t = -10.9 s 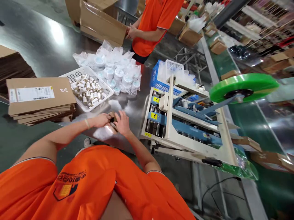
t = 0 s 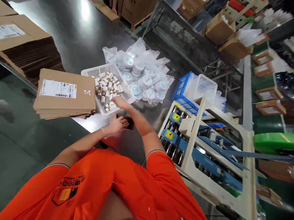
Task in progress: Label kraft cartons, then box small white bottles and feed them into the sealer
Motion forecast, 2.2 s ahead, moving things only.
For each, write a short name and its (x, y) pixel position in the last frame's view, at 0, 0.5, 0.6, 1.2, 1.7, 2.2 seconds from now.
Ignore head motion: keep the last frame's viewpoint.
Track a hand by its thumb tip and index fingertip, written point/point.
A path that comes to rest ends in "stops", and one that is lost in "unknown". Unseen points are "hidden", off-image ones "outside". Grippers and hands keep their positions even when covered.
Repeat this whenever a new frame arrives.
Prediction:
small kraft carton: (127, 123) (126, 121) (126, 122) (139, 131) (136, 131) (135, 131)
small white-labelled bottle: (113, 101) (128, 102) (134, 113) (142, 133) hidden hidden
left hand: (124, 128)/(127, 126) (125, 128)/(124, 128) (125, 128)/(124, 128) (137, 139)/(135, 138) (134, 130)/(134, 125) (135, 131)/(133, 125)
right hand: (118, 103)/(117, 104) (123, 102)/(122, 101) (130, 110)/(129, 110) (149, 131)/(147, 129) (137, 139)/(136, 138) (138, 135)/(139, 127)

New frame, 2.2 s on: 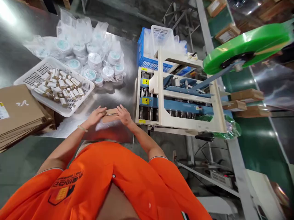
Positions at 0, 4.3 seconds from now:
small kraft carton: (11, 110) (102, 117)
left hand: (108, 115)/(107, 111) (107, 106)/(104, 108)
right hand: (116, 117)/(115, 109) (108, 129)/(106, 132)

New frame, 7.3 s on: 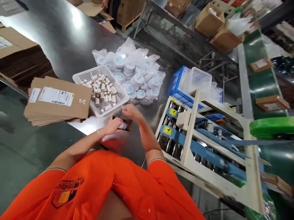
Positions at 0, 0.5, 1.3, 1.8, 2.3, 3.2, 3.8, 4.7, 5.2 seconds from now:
small kraft carton: (123, 124) (122, 123) (132, 131) (128, 130) (128, 130) hidden hidden hidden hidden
small kraft carton: (63, 98) (63, 98) (63, 98) (63, 98) (63, 98) (62, 98) (61, 97) (126, 130) (123, 134)
bagged round white jar: (122, 125) (121, 122) (132, 132) (125, 131) hidden hidden hidden hidden hidden
small white-labelled bottle: hidden (117, 96) (137, 131) (131, 132) hidden hidden hidden hidden hidden
left hand: (122, 130)/(124, 124) (122, 130)/(122, 127) (132, 139)/(133, 132) (125, 131)/(125, 122) (127, 128)/(125, 120) (182, 127)/(182, 113) (68, 101)/(56, 92) (117, 132)/(114, 133) (134, 128)/(133, 129)
right hand: (120, 111)/(121, 113) (119, 98)/(118, 97) (142, 131)/(139, 129) (131, 139)/(129, 138) (130, 133)/(131, 126) (138, 137)/(142, 135) (132, 125)/(131, 122) (133, 131)/(133, 124) (124, 148)/(120, 149)

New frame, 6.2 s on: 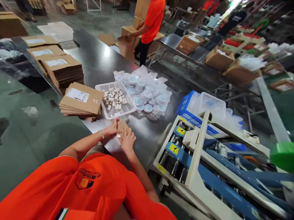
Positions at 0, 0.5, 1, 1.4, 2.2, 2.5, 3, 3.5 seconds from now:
small kraft carton: (122, 130) (122, 127) (123, 130) (120, 128) (124, 131) (128, 130) (131, 135) (132, 136)
bagged round white jar: hidden (138, 99) (141, 91) (127, 126) (124, 129) (127, 129) (132, 136) (132, 136)
left hand: (123, 131)/(120, 121) (118, 132)/(121, 120) (115, 133)/(122, 123) (125, 133)/(124, 120) (125, 134)/(123, 136) (125, 135)/(123, 136) (132, 142)/(128, 142) (130, 137)/(131, 134)
right hand: (120, 137)/(126, 127) (136, 116)/(136, 119) (139, 95)/(143, 93) (128, 131)/(124, 129) unknown

